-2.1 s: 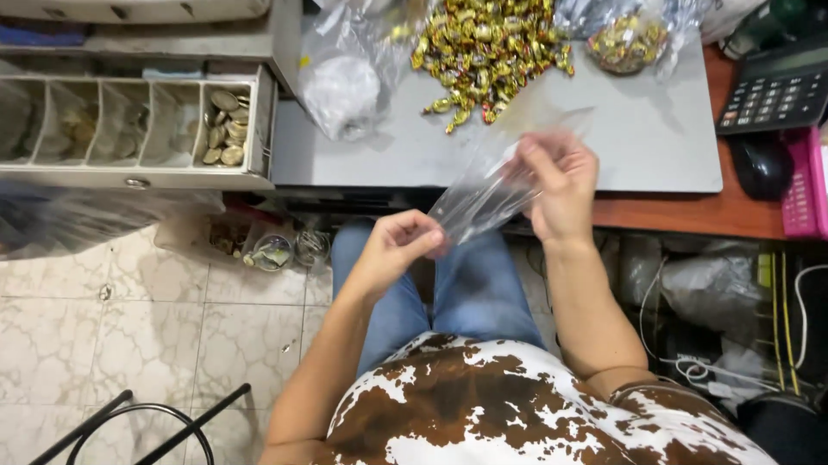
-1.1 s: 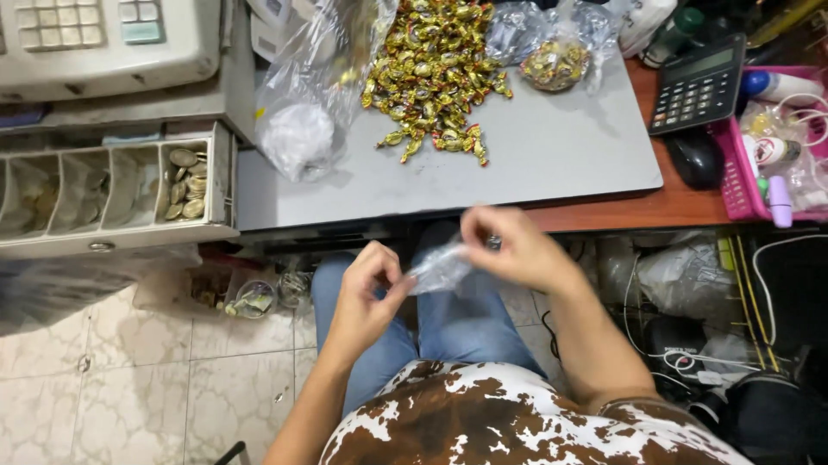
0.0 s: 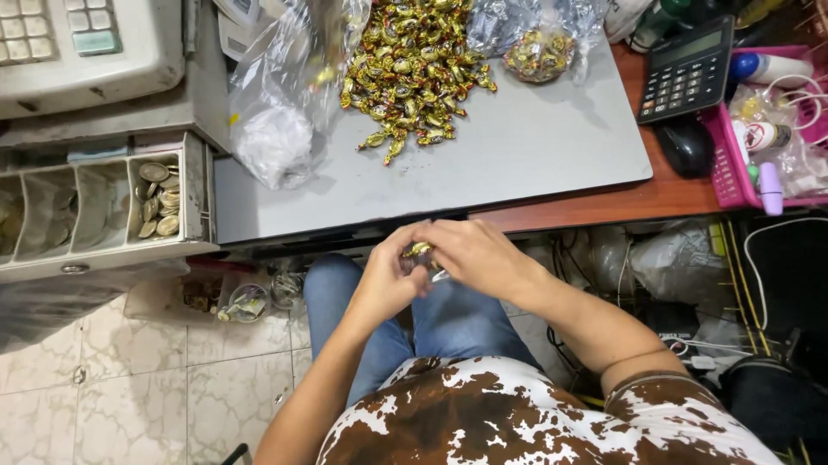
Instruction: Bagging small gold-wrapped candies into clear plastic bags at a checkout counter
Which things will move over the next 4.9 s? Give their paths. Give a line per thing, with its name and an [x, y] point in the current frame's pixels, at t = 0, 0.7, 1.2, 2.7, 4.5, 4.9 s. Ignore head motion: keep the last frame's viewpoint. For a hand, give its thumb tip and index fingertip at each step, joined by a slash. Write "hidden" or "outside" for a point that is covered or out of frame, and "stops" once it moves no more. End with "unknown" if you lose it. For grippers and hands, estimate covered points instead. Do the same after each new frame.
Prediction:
small clear plastic bag: [427, 267] [438, 282] [428, 258] [427, 269] [392, 262] [428, 268]
gold-wrapped candies: hidden hidden [488, 76] [443, 255] hidden hidden
left hand: [421, 268]/[436, 239] [416, 299]/[442, 257] [410, 269]/[422, 235] [430, 282]/[426, 238] [383, 281]/[382, 239] [415, 286]/[422, 247]
right hand: [435, 250]/[413, 237] [455, 72]/[453, 54] [485, 83]/[474, 69] [451, 268]/[426, 233] unknown

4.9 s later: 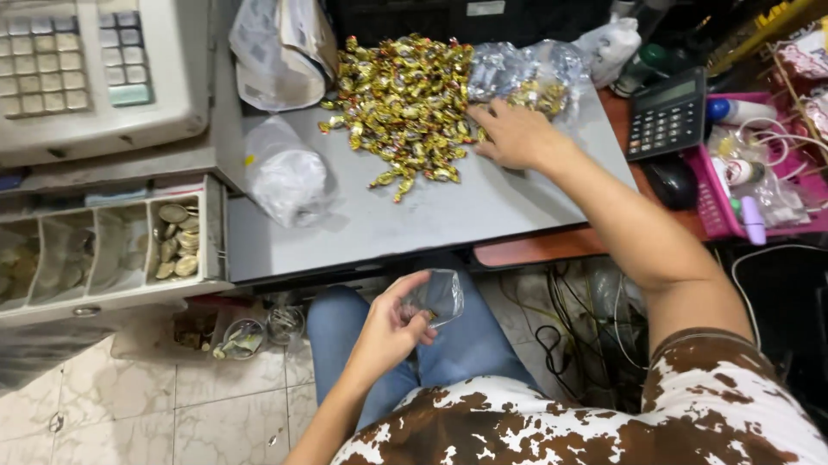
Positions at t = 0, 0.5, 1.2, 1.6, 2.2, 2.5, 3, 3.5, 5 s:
small clear plastic bag: [436, 297] [455, 293] [447, 264] [451, 268] [440, 258] [446, 252] [445, 260] [438, 258] [439, 255]
gold-wrapped candy: [477, 134] [484, 130] [497, 167] [452, 249] hidden hidden hidden hidden hidden
gold-wrapped candies: hidden hidden hidden hidden [450, 126] [453, 154] [444, 253] hidden hidden
gold-wrapped candy: hidden hidden hidden hidden hidden [494, 169] [494, 169] [484, 144] hidden
left hand: [423, 315]/[429, 276] [442, 308]/[451, 267] [435, 270]/[440, 234] [451, 267]/[444, 224] [432, 269]/[430, 226] [441, 262]/[439, 223] [441, 262]/[437, 222] [432, 269]/[431, 226] [431, 271]/[432, 226]
right hand: [474, 143]/[473, 113] [498, 134]/[492, 129] [505, 159]/[496, 163] [462, 250]/[448, 236] [459, 134]/[445, 121] [476, 148]/[464, 141] [448, 246]/[422, 225] [483, 159]/[461, 130] [440, 161]/[454, 134]

